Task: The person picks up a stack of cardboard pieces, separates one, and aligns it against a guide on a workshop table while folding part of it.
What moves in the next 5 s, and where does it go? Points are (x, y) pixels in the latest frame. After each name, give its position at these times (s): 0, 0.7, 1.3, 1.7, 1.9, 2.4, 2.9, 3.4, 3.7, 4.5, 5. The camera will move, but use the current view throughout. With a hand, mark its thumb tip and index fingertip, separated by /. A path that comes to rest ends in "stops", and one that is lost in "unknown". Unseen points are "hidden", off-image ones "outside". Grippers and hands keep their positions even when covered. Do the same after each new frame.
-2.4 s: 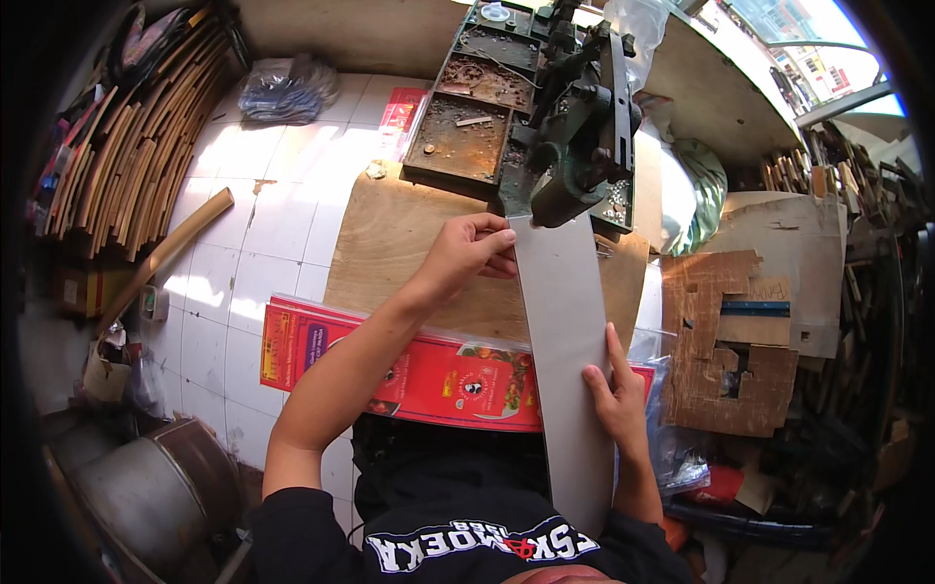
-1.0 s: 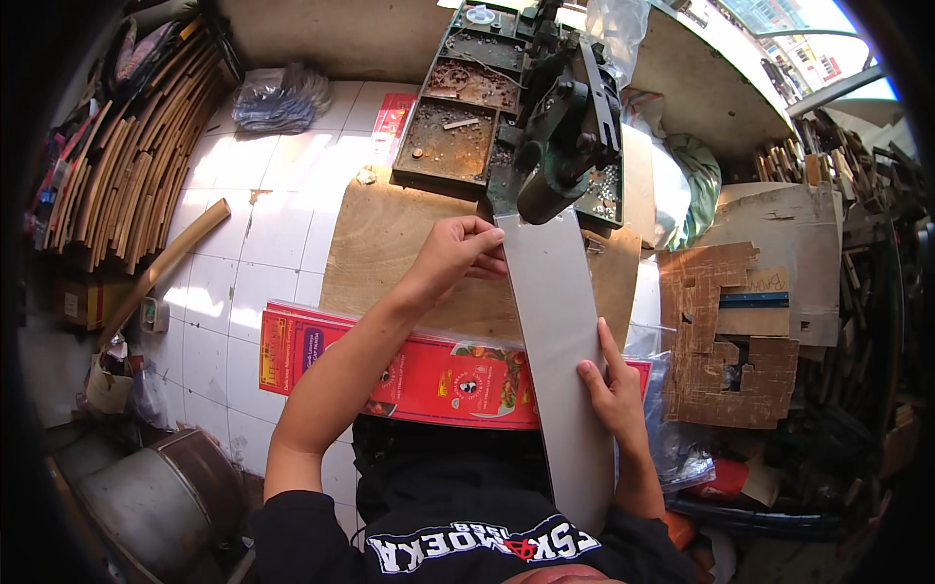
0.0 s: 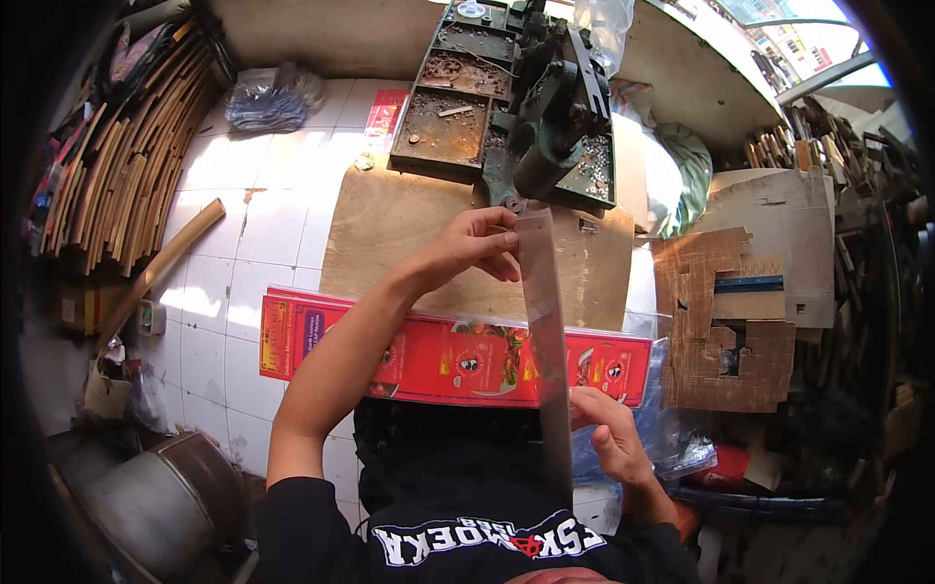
long red printed cardboard strip with grey back: (548, 347) (564, 342) (594, 325) (654, 315) (648, 313) (553, 349) (516, 383) (517, 413) (527, 423) (546, 407) (533, 405)
left hand: (520, 238)/(523, 238) (486, 200)/(523, 234) (507, 226)/(514, 233) (497, 222)/(506, 230) (494, 220)/(503, 228) (465, 172)/(493, 167) (444, 280)/(441, 276) (395, 344)/(395, 352) (400, 375)/(398, 378) (409, 367)/(407, 366) (405, 351)/(394, 364)
right hand: (589, 427)/(566, 386) (586, 374)/(614, 328) (609, 351)/(648, 317) (656, 349)/(711, 328) (655, 349)/(712, 329) (577, 375)/(606, 327) (530, 392)/(540, 342) (530, 419)/(521, 374) (536, 428)/(522, 387) (552, 416)/(538, 376) (535, 416)/(527, 381)

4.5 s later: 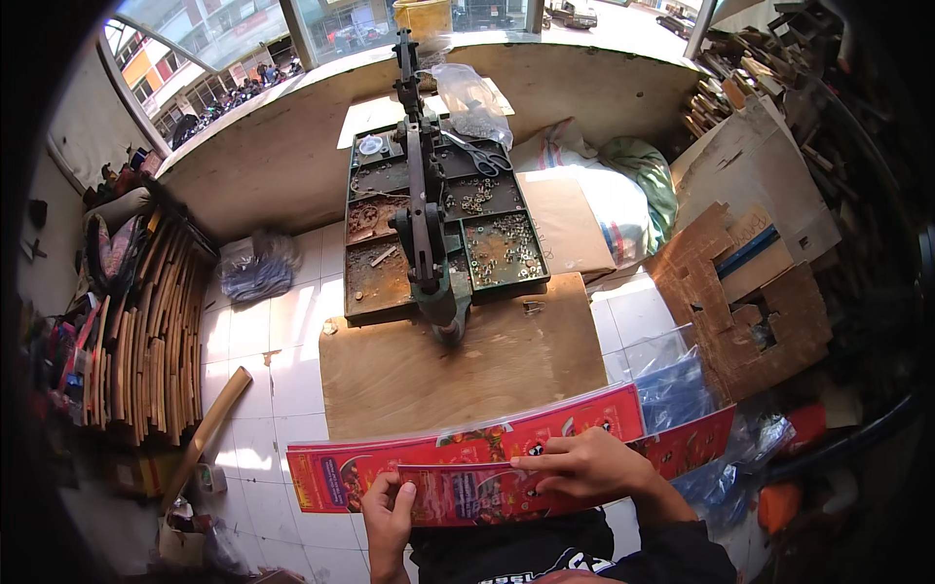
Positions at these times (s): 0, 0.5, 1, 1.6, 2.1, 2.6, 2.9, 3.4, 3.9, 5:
long red printed cardboard strip with grey back: (538, 485) (520, 487) (513, 476) (511, 482) (510, 484) (525, 484) (527, 481) (524, 458) (520, 451) (512, 474)
left hand: (410, 484)/(410, 483) (398, 473)/(397, 484) (415, 484)/(408, 479) (418, 500)/(407, 483) outside outside outside outside (379, 418)/(377, 396) (395, 447)/(396, 444)
right hand: (545, 491)/(514, 463) (532, 495)/(507, 470) (534, 483)/(515, 452) (538, 484)/(517, 454) (541, 486)/(520, 457) (548, 487)/(522, 460) (550, 486)/(524, 458) (558, 457)/(550, 414) (552, 459)/(559, 411) (531, 477)/(513, 443)

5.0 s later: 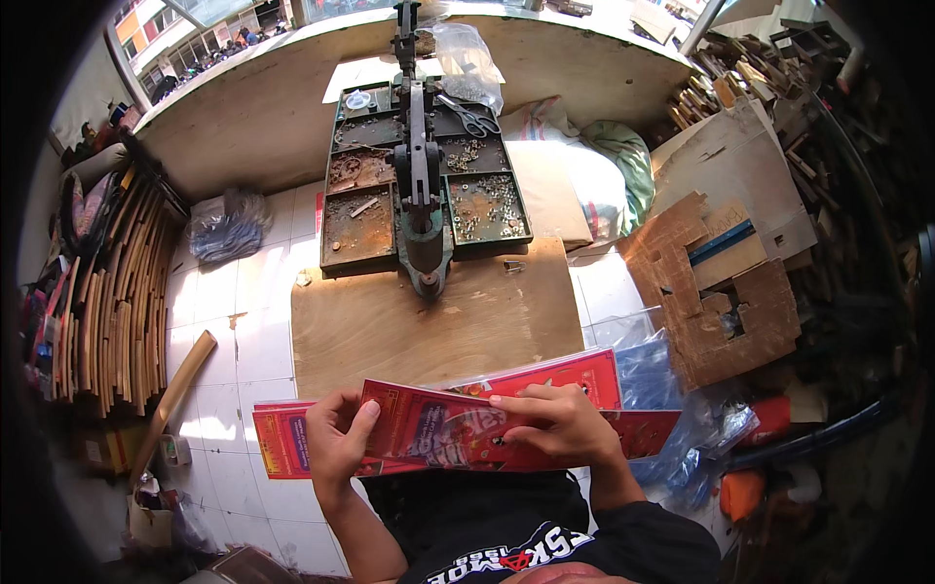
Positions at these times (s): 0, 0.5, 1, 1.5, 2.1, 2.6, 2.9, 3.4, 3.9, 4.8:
left hand: (372, 403)/(372, 401) (373, 401)/(375, 401) (374, 401)/(376, 402) (365, 409)/(370, 407) (361, 415)/(362, 413) (357, 419)/(356, 417) (359, 416)/(356, 415) (360, 414)/(358, 411) stops
right hand: (512, 439)/(495, 401) (513, 440)/(495, 400) (512, 436)/(493, 399) (504, 438)/(483, 402) (495, 440)/(475, 406) stops

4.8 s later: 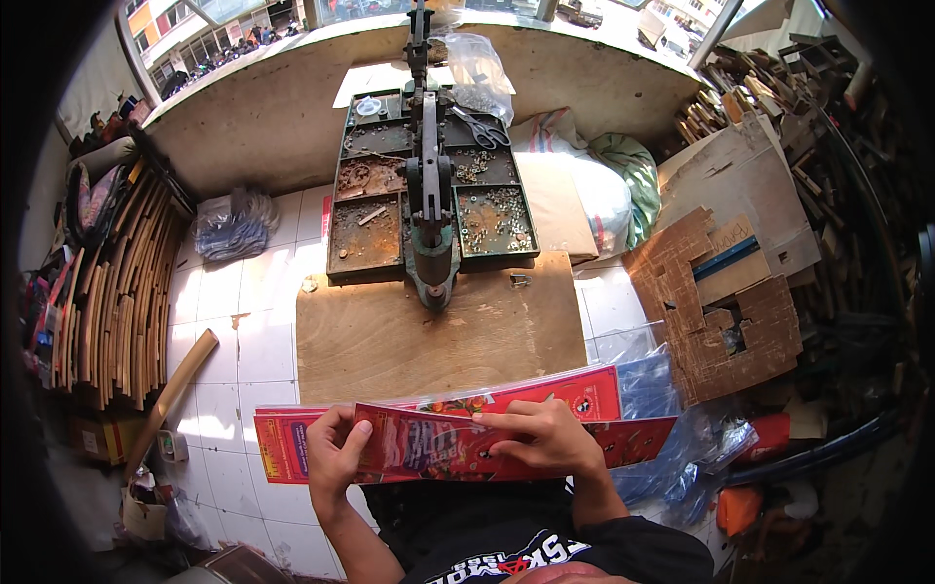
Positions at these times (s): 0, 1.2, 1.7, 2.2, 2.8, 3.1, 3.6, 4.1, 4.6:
long red printed cardboard strip with grey back: (488, 445) (488, 448) (488, 448) (488, 442) (489, 444) (492, 441) (480, 421) (483, 426) (492, 455)
left hand: (366, 422)/(367, 419) (372, 425)/(359, 400) (368, 428)/(355, 397) (365, 422)/(352, 398) (371, 425)/(360, 398) (367, 420)/(357, 396) (367, 400)/(374, 391) (365, 394)/(376, 374) (364, 424)/(374, 396)
right hand: (497, 451)/(478, 419) (499, 452)/(479, 421) (499, 450)/(480, 420) (497, 449)/(478, 416) (501, 450)/(479, 417) (501, 443)/(483, 408) (519, 427)/(521, 376) (518, 429)/(532, 377) (524, 450)/(540, 400)

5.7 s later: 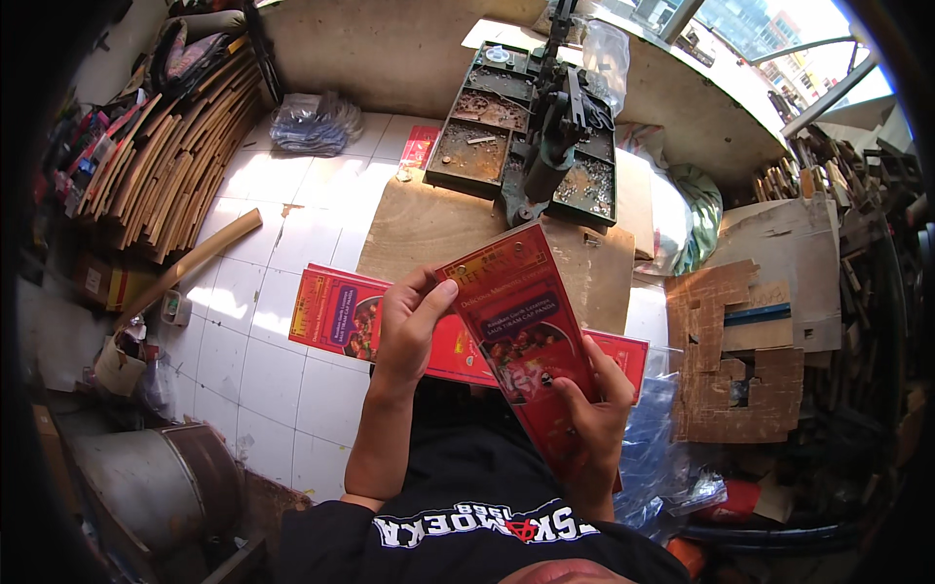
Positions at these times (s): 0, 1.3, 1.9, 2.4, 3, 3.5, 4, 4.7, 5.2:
long red printed cardboard strip with grey back: (536, 362) (541, 346) (539, 345) (539, 343) (528, 362) (530, 358) (524, 357) stops
left hand: (448, 282)/(463, 267) (466, 271)/(474, 253) (470, 268)/(474, 250) (493, 276)/(453, 228) (390, 255)/(429, 248) (443, 298)/(452, 289) (418, 302)/(419, 309) (412, 305)/(419, 306) (411, 306)/(417, 306)
right hand: (554, 382)/(586, 337) (536, 356)/(513, 415) (536, 354)/(508, 411) (532, 360)/(502, 399) (543, 351)/(535, 352) (540, 354)/(558, 338) (525, 344)/(543, 330) stops

